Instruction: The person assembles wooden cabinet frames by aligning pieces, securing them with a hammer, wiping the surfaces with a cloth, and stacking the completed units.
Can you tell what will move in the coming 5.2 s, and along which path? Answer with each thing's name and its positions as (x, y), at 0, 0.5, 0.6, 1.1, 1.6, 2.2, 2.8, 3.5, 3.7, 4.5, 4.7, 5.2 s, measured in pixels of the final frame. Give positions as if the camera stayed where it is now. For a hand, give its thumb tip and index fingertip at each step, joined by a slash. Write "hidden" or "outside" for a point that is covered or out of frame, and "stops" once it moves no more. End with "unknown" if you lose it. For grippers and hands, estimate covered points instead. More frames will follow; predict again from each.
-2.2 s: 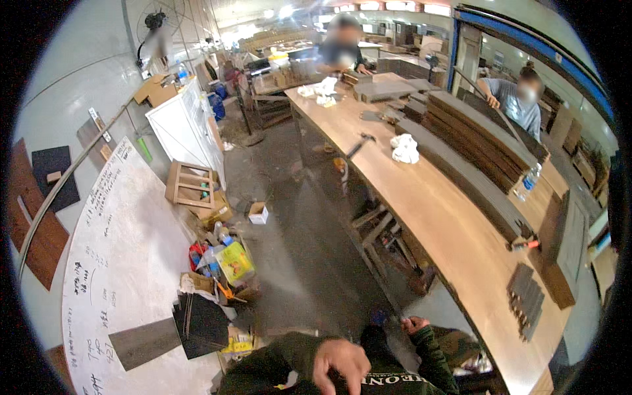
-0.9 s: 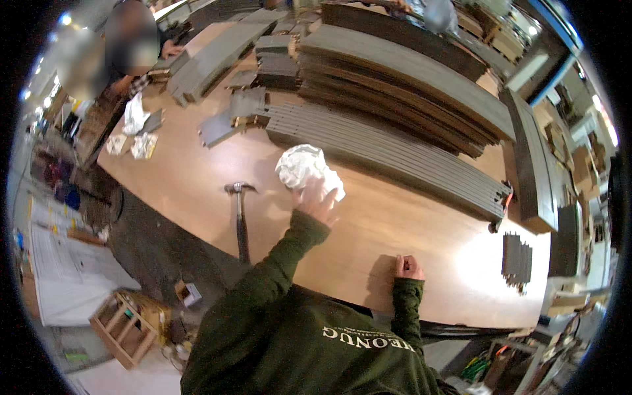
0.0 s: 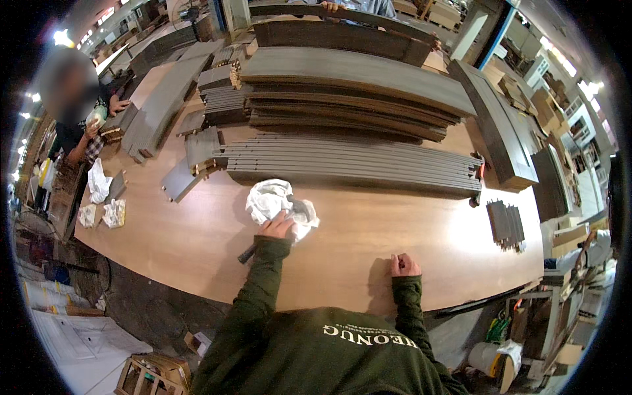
white cloth: (279, 207) (199, 210) (197, 222) stops
black-handled claw hammer: (261, 243) (199, 223) (200, 242) stops
long grooved wooden stile: (355, 182) (355, 182) (355, 182) (355, 182) (388, 194) (398, 226) (437, 235) (420, 232) (422, 231) (410, 239) (402, 235) (421, 244)
short wooden rail with dowels: (495, 222) (495, 222) (495, 222) (495, 222) (495, 222) (494, 214) (472, 256) (487, 212) (490, 216) (497, 240) (497, 239) (475, 234)
left hand: (285, 230)/(291, 221) (204, 218)/(203, 211) (211, 211)/(214, 200) (338, 178)/(341, 172) (319, 197)/(325, 180) (370, 235)/(367, 221) (473, 258)/(471, 228) (486, 207)/(485, 196) (489, 211)/(488, 200) (493, 235)/(496, 223) (494, 235)/(495, 223) (466, 238)/(467, 226)
right hand: (395, 256)/(398, 260) (394, 259)/(397, 262) (386, 258)/(389, 260) (388, 254)/(386, 256) (418, 249)/(414, 251) (484, 228)/(499, 220) (474, 274)/(463, 258) (471, 239)/(475, 230) (471, 238)/(474, 230) (468, 246)/(474, 234) (466, 245)/(468, 237) (469, 257)/(475, 247)

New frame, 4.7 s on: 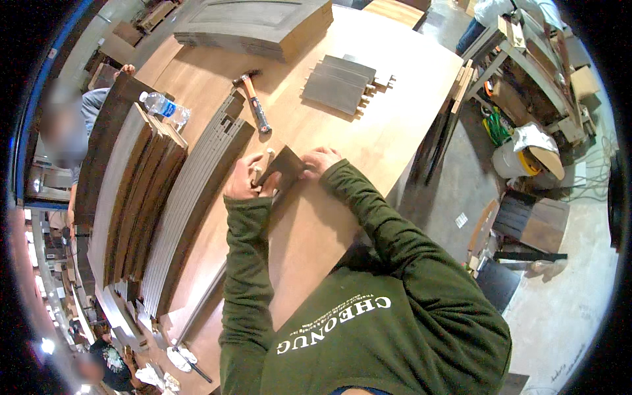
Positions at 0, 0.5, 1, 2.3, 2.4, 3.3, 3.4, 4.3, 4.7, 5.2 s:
long grooved wooden stile: (235, 255) (235, 262) (244, 256) (242, 265) (241, 273) (268, 229) (270, 226) (270, 232) (274, 233) (266, 226)
short wooden rail with dowels: (280, 171) (276, 179) (285, 202) (306, 162) (300, 172) (325, 118) (323, 123) (324, 124) (327, 124) (321, 123)
long thin dark wooden panel: (111, 186) (111, 186) (111, 186) (128, 182) (126, 192) (198, 194) (209, 210) (249, 217) (253, 213) (252, 211)
left hand: (273, 173)/(258, 163) (273, 194)/(259, 186) (284, 209)/(277, 201) (138, 184)/(138, 188) (134, 193)/(133, 196) (151, 265)/(128, 251) (174, 263)/(157, 244) (214, 260)/(209, 243) (212, 253)/(211, 236) (212, 241)/(210, 224)
right hand: (303, 177)/(300, 163) (316, 186)/(311, 168) (313, 219)/(329, 168) (287, 181)/(306, 138) (295, 176)/(315, 138) (308, 126)/(335, 78) (310, 134)/(313, 91) (311, 132)/(313, 105) (305, 128)/(315, 108) (302, 117)/(308, 111)

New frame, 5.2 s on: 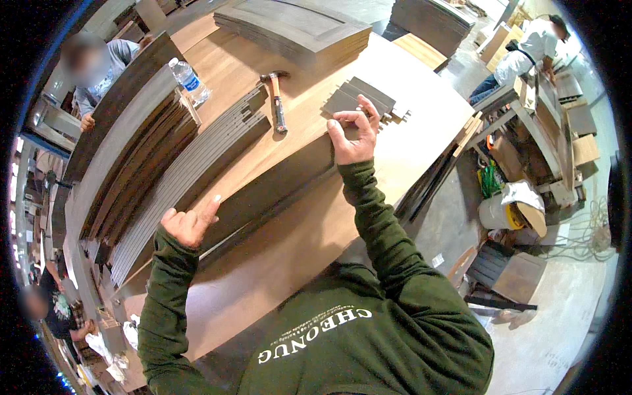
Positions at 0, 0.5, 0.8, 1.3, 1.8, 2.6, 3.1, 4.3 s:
long grooved wooden stile: (265, 217) (249, 225) (253, 227) (245, 231) (235, 237) (167, 277) (164, 274) (172, 281)
short wooden rail with dowels: (348, 132) (339, 130) (365, 123) (342, 131) (189, 255) (144, 260) (140, 259) (152, 258)
long thin dark wooden panel: (255, 199) (233, 216) (240, 218) (208, 235) (174, 263) (163, 272) stops
short wooden rail with dowels: hidden hidden (108, 283) (108, 283) (108, 283) (108, 283) (111, 283) (115, 323)
left hand: (211, 216)/(218, 198) (222, 219)/(222, 205) (195, 223)/(170, 214) (188, 287)/(170, 281) (183, 285)/(168, 277) (118, 285)/(115, 294) (122, 285)/(122, 292) (135, 333)/(133, 325)
right hand: (332, 122)/(338, 119) (329, 115)/(334, 113) (365, 100)/(365, 97) (329, 96)/(337, 71) (152, 284)/(149, 264) (160, 279)/(159, 273) (163, 278)/(158, 276) (159, 277)/(157, 268)

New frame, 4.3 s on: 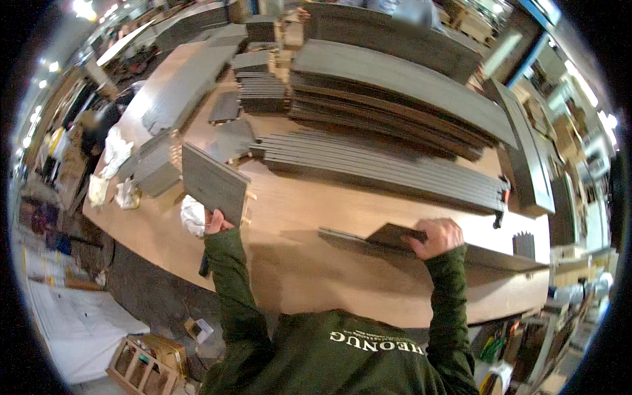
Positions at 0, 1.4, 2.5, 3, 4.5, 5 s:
long grooved wooden stile: (441, 260) (455, 263) (441, 260) (456, 261) hidden (452, 286)
short wooden rail with dowels: (531, 266) (543, 263) (535, 265) (538, 265) (540, 269) (537, 280)
long thin dark wooden panel: (449, 248) (461, 251) (452, 249) (461, 251) (447, 283) (459, 276)
short wooden rail with dowels: (214, 184) (344, 208) (339, 218) (369, 227) (325, 277) hidden
long grooved wooden stile: (385, 180) (385, 180) (385, 180) (385, 180) (408, 203) (419, 203)
left hand: (209, 212)/(214, 201) (316, 213)/(316, 189) (328, 224)/(329, 211) (334, 232)/(346, 207) (323, 200)/(327, 191) (326, 216)/(339, 194)
right hand: (408, 236)/(421, 231) (402, 235)/(414, 233) (404, 235)/(415, 229) (403, 237)/(415, 232) (443, 288)/(451, 283) (435, 279)/(444, 276)

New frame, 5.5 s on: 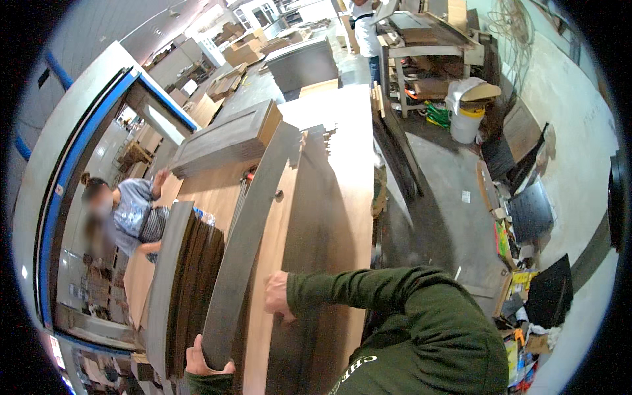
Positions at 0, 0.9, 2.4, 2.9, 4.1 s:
long grooved wooden stile: (310, 272) (316, 267) (310, 248) (317, 261) (290, 328)
short wooden rail with dowels: (314, 156) (318, 158) (309, 150) (315, 155) (261, 254)
long thin dark wooden panel: (294, 267) (294, 266) (294, 236) (299, 250) (276, 335)
long grooved wooden stile: (243, 237) (257, 242) (276, 235) (275, 235) (254, 323)
left hand: (230, 365)/(196, 337) (256, 380)/(215, 362) (257, 391)/(232, 378) outside/(241, 372) outside
right hand: (289, 319)/(283, 306) (282, 312)/(274, 301) (292, 122)/(291, 120) (285, 112)/(291, 98) (266, 373)/(248, 355)

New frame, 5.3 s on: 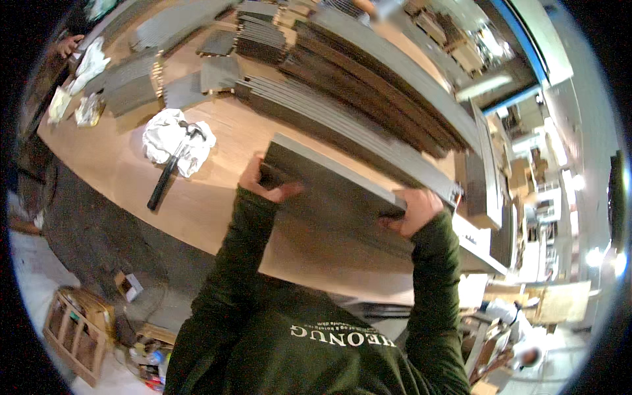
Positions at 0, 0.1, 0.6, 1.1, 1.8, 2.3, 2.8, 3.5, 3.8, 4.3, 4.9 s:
white cloth: (178, 142) (178, 142) (178, 142) (178, 142) (178, 142) (178, 142) (178, 142) (178, 142) (178, 142) (174, 142) (292, 207)
black-handled claw hammer: (172, 163) (172, 163) (172, 163) (172, 163) (178, 150) (321, 126) (366, 76) (382, 134) (329, 121) (255, 147) (255, 147)
long grooved wooden stile: (400, 251) (395, 243) (398, 242) (387, 239) (397, 233) (405, 237) (405, 233) (423, 272) (403, 247) (402, 235) (400, 229)
short wooden rail with dowels: (491, 267) (495, 264) (492, 258) (490, 262) (497, 263) (500, 258) (501, 254) (502, 277) (502, 268) (502, 253) (492, 252)
long thin dark wooden panel: (395, 233) (391, 228) (396, 231) (387, 228) (397, 220) (406, 224) (403, 222) (433, 257) (407, 231) (403, 213) (403, 210)
short wooden rail with dowels: (286, 180) (273, 178) (304, 192) (306, 199) (306, 180) (306, 178) (302, 173) (361, 191) (338, 180) (309, 165) (310, 157)
long grooved wooden stile: (397, 204) (394, 199) (400, 209) (394, 210) (401, 201) (409, 205) (405, 205) (441, 231) (415, 211) (412, 185) (412, 183)
left hand: (301, 186)/(277, 158) (283, 179)/(250, 141) (302, 183)/(312, 158) (345, 201)/(351, 161) (183, 153)/(171, 139) (247, 147)/(258, 103) (245, 132)/(261, 81) (267, 131)/(279, 85) (215, 104)/(212, 57) (184, 145)/(176, 136) (305, 210)/(310, 202)
right hand: (382, 220)/(396, 197) (380, 216)/(387, 194) (375, 217)/(385, 194) (379, 221)/(388, 195) (393, 219)/(406, 198) (392, 217)/(405, 200) (389, 216)/(401, 198) (394, 217)/(399, 210) (399, 225)/(401, 212) (421, 211)/(427, 189) (411, 203)/(420, 182)

